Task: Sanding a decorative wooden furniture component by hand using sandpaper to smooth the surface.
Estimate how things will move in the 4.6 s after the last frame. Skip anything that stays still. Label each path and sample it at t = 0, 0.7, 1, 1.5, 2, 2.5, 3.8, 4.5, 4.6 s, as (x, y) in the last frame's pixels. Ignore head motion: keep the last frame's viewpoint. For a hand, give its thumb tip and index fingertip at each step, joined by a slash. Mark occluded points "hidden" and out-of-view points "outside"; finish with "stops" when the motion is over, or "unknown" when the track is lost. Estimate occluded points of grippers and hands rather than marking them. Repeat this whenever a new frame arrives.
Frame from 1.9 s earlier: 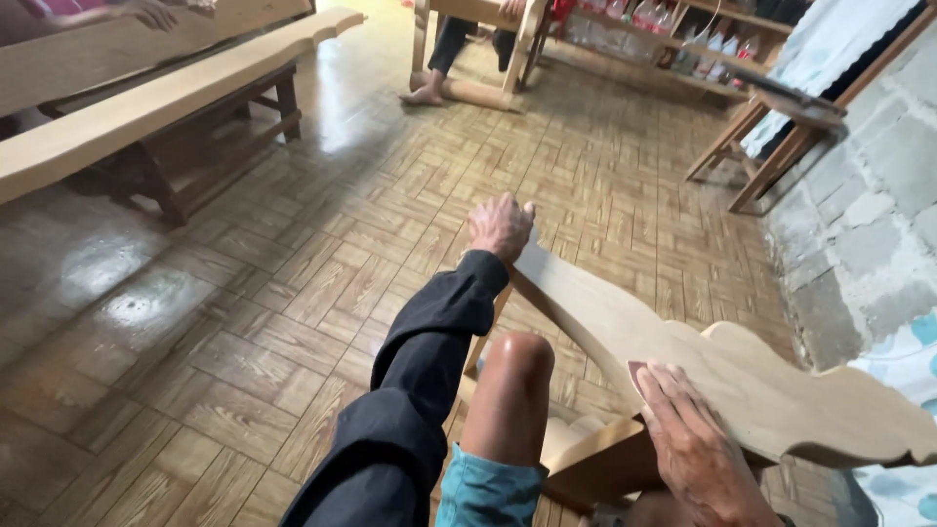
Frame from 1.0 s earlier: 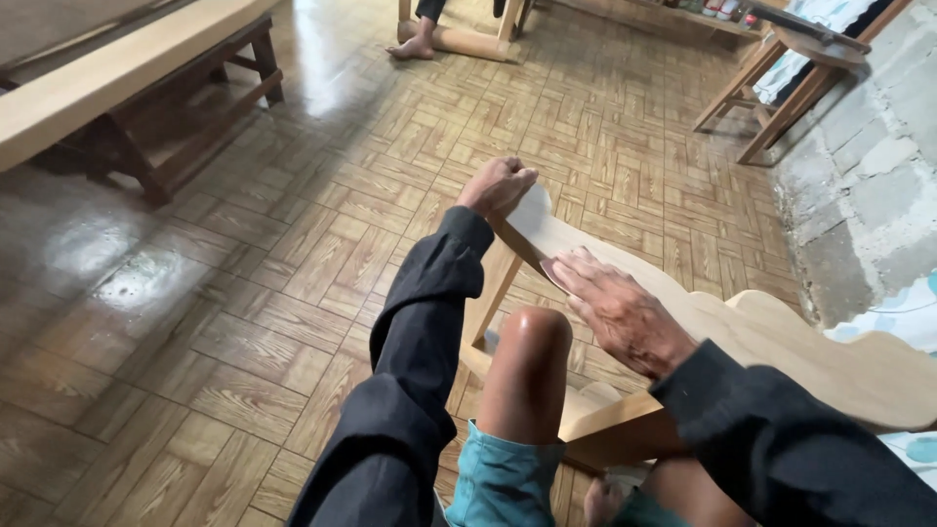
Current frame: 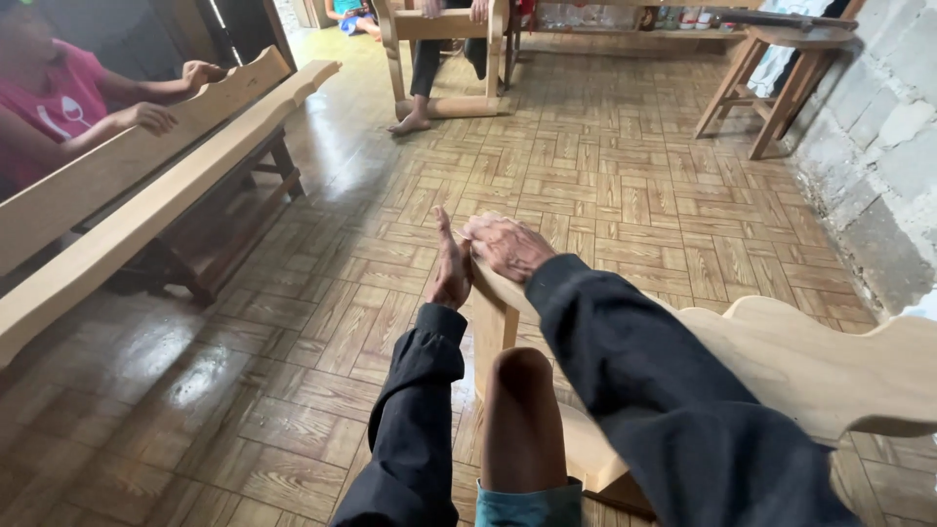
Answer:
small piece of sandpaper: hidden hidden hidden hidden hidden hidden hidden (825, 346) (809, 335)
carved wooden furniture frame: (700, 337) (685, 352) (688, 347) (693, 359) (702, 358) (699, 354) stops
left hand: (424, 208)/(475, 215) (507, 217)/(491, 248) (508, 206)/(503, 241) (522, 209)/(506, 235) (518, 207)/(505, 245) (519, 207)/(507, 245) (559, 229)/(518, 245) (546, 228)/(520, 250) (549, 227)/(519, 252)
right hand: (469, 245)/(466, 243) (748, 400)/(717, 354) (771, 368)/(753, 330) (850, 342)/(847, 314) (837, 367)/(821, 329) (826, 415)/(796, 368) (923, 396)/(913, 364) (855, 381)/(821, 347) (838, 366)/(804, 335)

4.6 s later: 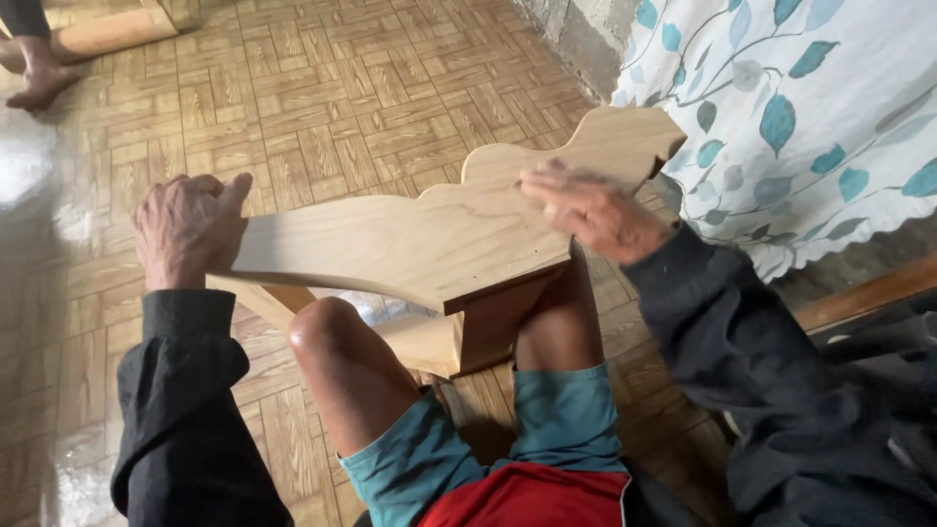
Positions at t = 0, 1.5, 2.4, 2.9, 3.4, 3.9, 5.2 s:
small piece of sandpaper: (527, 184) hidden (525, 181) (438, 217) hidden hidden (398, 238)
carved wooden furniture frame: (461, 242) (461, 238) (465, 246) (432, 252) (463, 242) (459, 239) (427, 262)
left hand: (239, 181)/(225, 226) (235, 180)/(215, 228) (245, 184)/(225, 215) (238, 177)/(219, 209) (227, 181)/(215, 212) (225, 181)/(215, 211) (219, 180)/(208, 209)
right hand: (554, 203)/(525, 185) (594, 146)/(583, 121) (555, 197)/(523, 177) (466, 234)/(432, 216) (519, 181)/(501, 158) (537, 167)/(515, 143) (441, 258)/(394, 246)

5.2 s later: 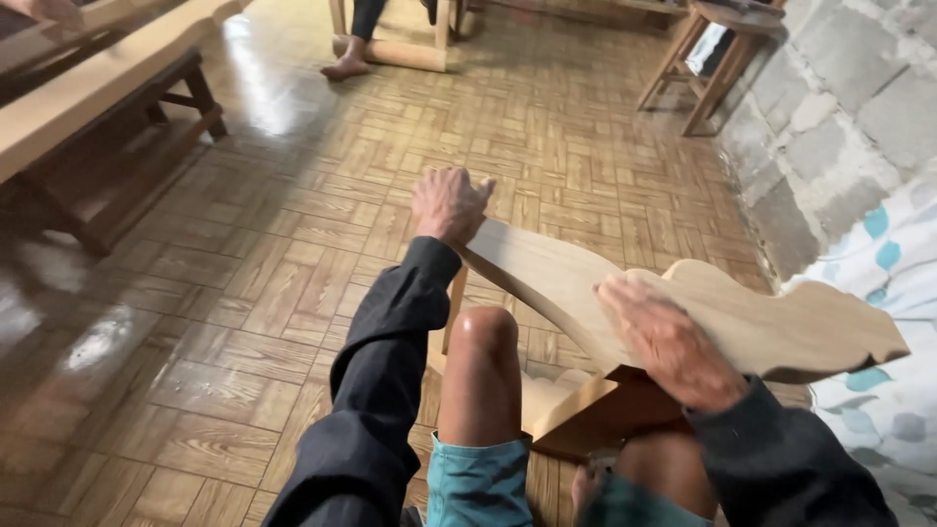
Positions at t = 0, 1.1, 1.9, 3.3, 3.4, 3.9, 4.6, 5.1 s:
small piece of sandpaper: (605, 290) (696, 324) (661, 316) (660, 332) (605, 315) (671, 347) (609, 341) (521, 285)
carved wooden furniture frame: (603, 322) (641, 324) (632, 323) (636, 318) (631, 294) (635, 320) (634, 303) (638, 318)
left hand: (495, 183)/(466, 198) (497, 181)/(467, 207) (493, 182)/(464, 209) (493, 181)/(466, 204) (492, 182)/(463, 205) (491, 177)/(463, 199) (484, 173)/(464, 208) (466, 171)/(456, 199)
right hand: (631, 325)/(600, 294) (707, 356)/(688, 318) (673, 348)/(656, 315) (674, 361)/(662, 326) (621, 348)/(607, 311) (676, 373)/(667, 342) (615, 376)/(608, 335) (536, 313)/(522, 277)

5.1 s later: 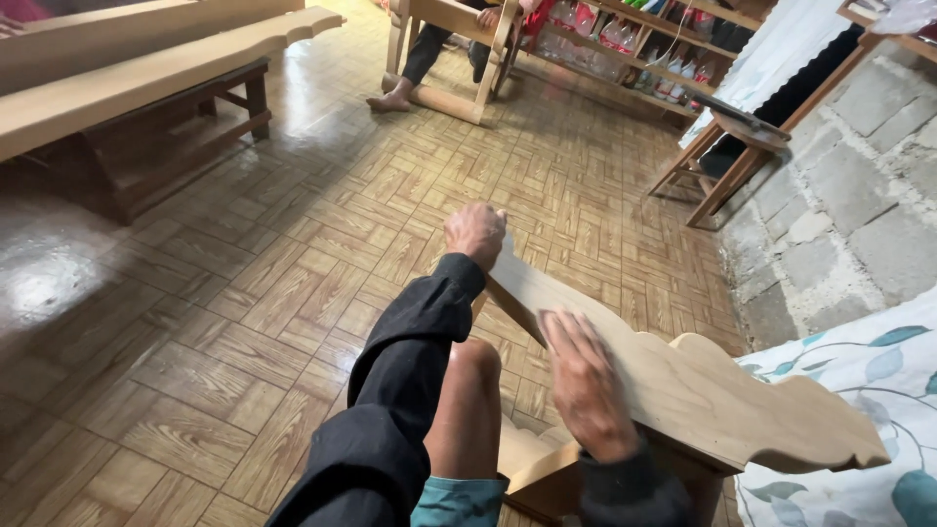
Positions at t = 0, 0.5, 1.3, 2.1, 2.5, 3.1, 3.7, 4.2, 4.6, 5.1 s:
small piece of sandpaper: (546, 322) (581, 325) (545, 304) (536, 304) (603, 349) (680, 386) (764, 427) (748, 429) (730, 417) (675, 390)
carved wooden furniture frame: (644, 378) (658, 372) (646, 374) (642, 381) (647, 351) (645, 387) (693, 390) (696, 376) (644, 382) (640, 368)
left hand: (506, 211)/(491, 234) (504, 212)/(494, 222) (501, 212)/(492, 226) (503, 215)/(491, 225) (500, 211)/(488, 226) (529, 247)/(511, 225) (679, 390)/(670, 341) (670, 409)/(677, 390) (659, 462)/(621, 419) (702, 476)/(665, 439)
right hand: (557, 351)/(548, 315) (577, 354)/(577, 319) (536, 337)/(543, 299) (545, 335)/(528, 302) (634, 387)/(596, 348) (720, 393)/(705, 362) (770, 465)/(764, 421) (738, 463)/(742, 425) (717, 444)/(717, 409) (665, 424)/(669, 390)

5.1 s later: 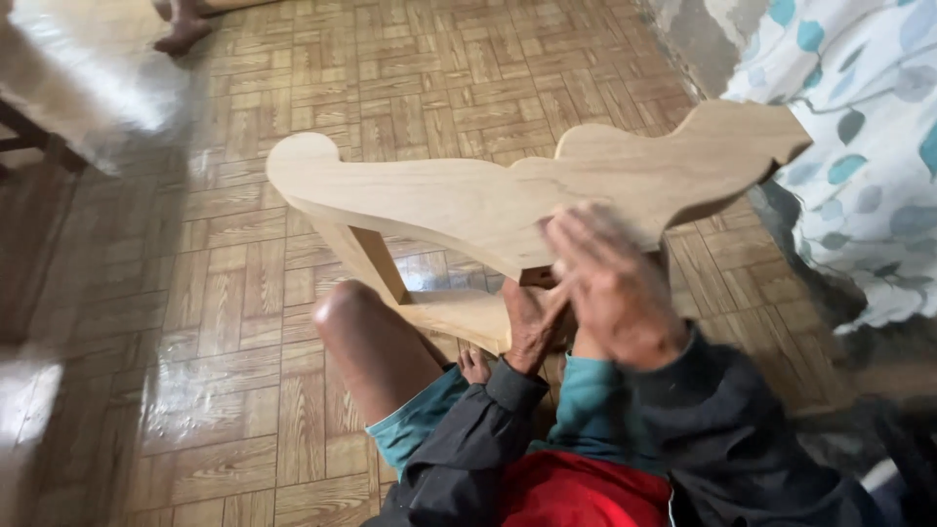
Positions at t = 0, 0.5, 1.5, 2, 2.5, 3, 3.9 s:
small piece of sandpaper: (550, 227) (543, 227) (578, 240) (610, 213) (614, 215) (784, 167) (644, 214)
left hand: (620, 287)/(581, 266) (544, 267)/(534, 244) (414, 180)/(420, 184) (402, 180)/(394, 199) (407, 173)/(395, 199) (408, 173)/(407, 186) (408, 168)/(400, 196)
right hand: (555, 266)/(544, 231) (557, 268)/(540, 225) (587, 271)/(577, 231) (596, 249)/(597, 214) (595, 246)/(597, 211) (784, 188)/(773, 163) (655, 245)/(645, 210)

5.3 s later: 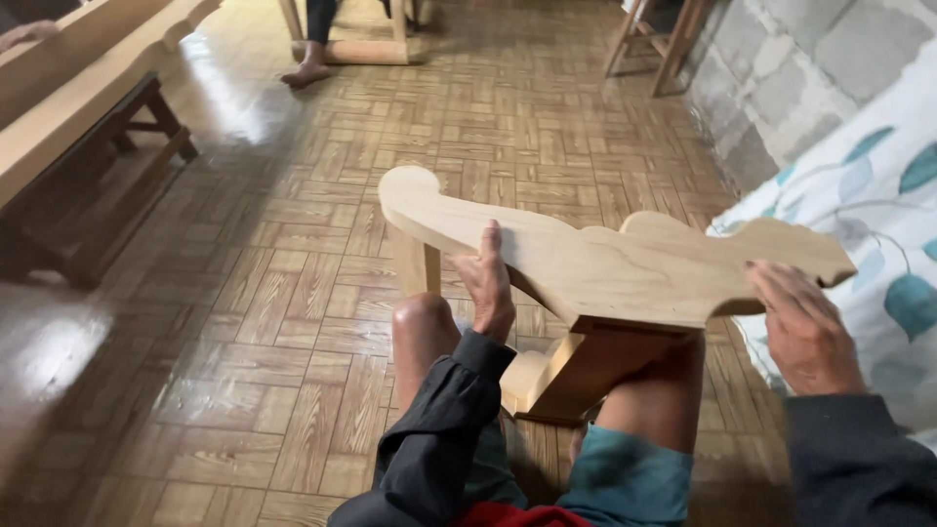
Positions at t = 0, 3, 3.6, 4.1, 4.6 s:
small piece of sandpaper: (756, 271) hidden hidden hidden (709, 223)
carved wooden furniture frame: (600, 275) hidden hidden (508, 225) (585, 203)

